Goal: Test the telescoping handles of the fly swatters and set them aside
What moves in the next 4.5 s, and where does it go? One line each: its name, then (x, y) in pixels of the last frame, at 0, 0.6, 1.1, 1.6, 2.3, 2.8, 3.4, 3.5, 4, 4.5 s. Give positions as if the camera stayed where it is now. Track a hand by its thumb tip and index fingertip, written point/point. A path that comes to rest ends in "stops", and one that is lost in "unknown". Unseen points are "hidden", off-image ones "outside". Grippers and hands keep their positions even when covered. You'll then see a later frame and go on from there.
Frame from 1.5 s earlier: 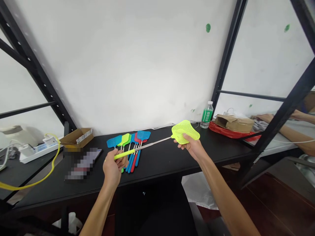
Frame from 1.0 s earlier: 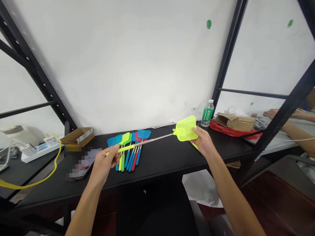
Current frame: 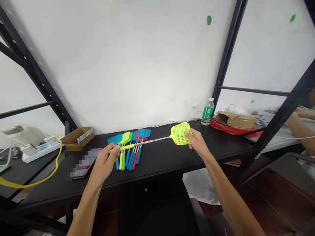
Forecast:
neon yellow-green fly swatter: (156, 140) (159, 142) (164, 141) (164, 137) (176, 135) (182, 134) (181, 136) (181, 136) (188, 147) (188, 147)
blue fly swatter: (141, 144) (141, 144) (141, 144) (141, 144) (141, 144) (141, 144) (146, 142) (147, 143) (149, 147) (154, 146)
left hand: (119, 147)/(117, 157) (127, 149)/(125, 159) (136, 153)/(133, 162) (135, 149)/(135, 160) (154, 155)/(156, 166) (147, 161)/(146, 154) (149, 165)/(147, 158) (148, 164)/(147, 159) (146, 163)/(149, 161) (144, 160)/(148, 153)
right hand: (184, 132)/(183, 134) (178, 135)/(176, 137) (181, 132)/(178, 132) (187, 129)/(180, 125) (159, 148)/(153, 154) (181, 139)/(185, 147) (183, 143)/(186, 140) (184, 142)/(187, 140) (184, 142)/(186, 139) (179, 140)/(179, 136)

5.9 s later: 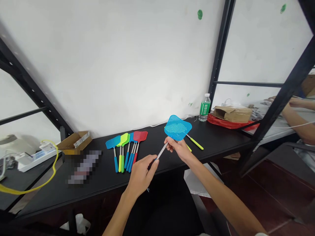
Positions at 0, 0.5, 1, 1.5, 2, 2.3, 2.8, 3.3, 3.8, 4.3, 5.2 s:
left hand: (158, 160)/(160, 163) (161, 161)/(159, 158) (155, 158)/(159, 166) (156, 158)/(158, 166) (157, 159)/(157, 166) (159, 160)/(157, 162) (157, 159)/(158, 168) (156, 159)/(158, 167) (155, 159)/(157, 169) (155, 159)/(155, 167) (153, 158)/(152, 165)
right hand: (168, 138)/(165, 143) (167, 138)/(165, 144) (166, 139)/(164, 144) (166, 138)/(164, 143) (167, 138)/(165, 143) (167, 138)/(165, 143) (168, 137)/(166, 143) (168, 137)/(166, 143) (170, 136)/(167, 141) (172, 133)/(170, 139) (169, 136)/(164, 144)

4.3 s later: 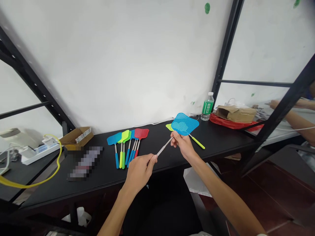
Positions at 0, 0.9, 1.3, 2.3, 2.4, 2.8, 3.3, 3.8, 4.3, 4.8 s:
blue fly swatter: (170, 140) (170, 140) (173, 138) (173, 139) (173, 139) (171, 138) (170, 139) (167, 137) (165, 137) (160, 138)
left hand: (156, 157)/(156, 165) (154, 155)/(153, 162) (152, 156)/(151, 162) (154, 157)/(148, 168) (153, 157)/(146, 168) (145, 156)/(140, 166) (133, 156)/(128, 165) (130, 154)/(128, 156) (118, 153)/(118, 152) (106, 154)/(107, 152)
right hand: (174, 131)/(171, 137) (170, 133)/(165, 142) (179, 128)/(174, 135) (181, 127)/(175, 136) (182, 127)/(176, 135) (183, 125)/(178, 133) (201, 118)/(197, 126) (201, 118)/(194, 124) (213, 117)/(207, 124) (212, 120)/(207, 124)

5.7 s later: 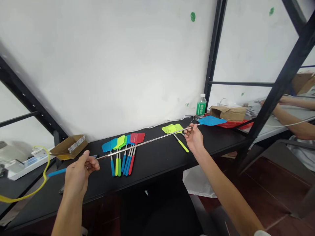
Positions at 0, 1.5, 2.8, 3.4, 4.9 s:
blue fly swatter: (146, 142) (137, 149) (136, 149) (139, 148) (153, 144)
left hand: (90, 150)/(92, 162) (54, 163)/(66, 171) (72, 159)/(74, 174) (86, 155)/(89, 171) (93, 154)/(94, 168)
right hand: (195, 122)/(191, 125) (207, 120)/(196, 122) (201, 124)/(191, 123) (200, 124)/(191, 123) (203, 122)/(194, 123)

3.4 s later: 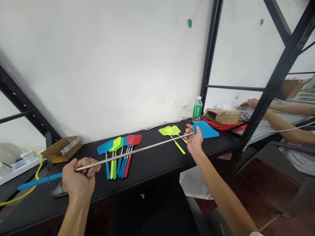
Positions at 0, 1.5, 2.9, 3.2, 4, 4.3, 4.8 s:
blue fly swatter: (135, 151) (150, 146) (166, 148) (165, 148) (171, 146) (162, 139) (162, 136)
left hand: (80, 158)/(83, 174) (88, 157)/(88, 171) (139, 160)/(133, 176) (137, 160)/(131, 176) (151, 163)/(149, 178) (149, 159)/(150, 171) (132, 164)/(132, 163)
right hand: (197, 127)/(188, 126) (199, 125)/(191, 125) (189, 126)/(181, 129) (190, 126)/(181, 129) (176, 133)/(167, 138) (151, 150)/(144, 155) (167, 142)/(170, 149)

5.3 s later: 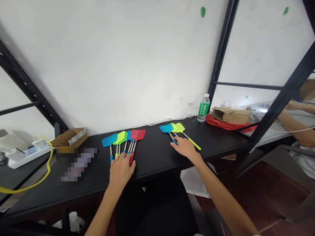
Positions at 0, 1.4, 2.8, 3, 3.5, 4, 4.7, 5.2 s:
blue fly swatter: (171, 135) (164, 133) stops
red fly swatter: (134, 147) (162, 137) (165, 145) (165, 144) (166, 142) (167, 141) stops
left hand: (132, 160)/(132, 156) (146, 157)/(146, 157) (154, 160)/(154, 170) (155, 161)/(153, 170) (152, 159)/(152, 158) (152, 160)/(152, 162) (145, 158)/(145, 158) (145, 161)/(145, 165)
right hand: (172, 143)/(174, 140) (166, 136)/(162, 137) (165, 139)/(167, 145) (166, 138)/(168, 144) (167, 136)/(168, 142) (169, 134)/(170, 140) (175, 130)/(177, 136) (179, 128)/(181, 133)

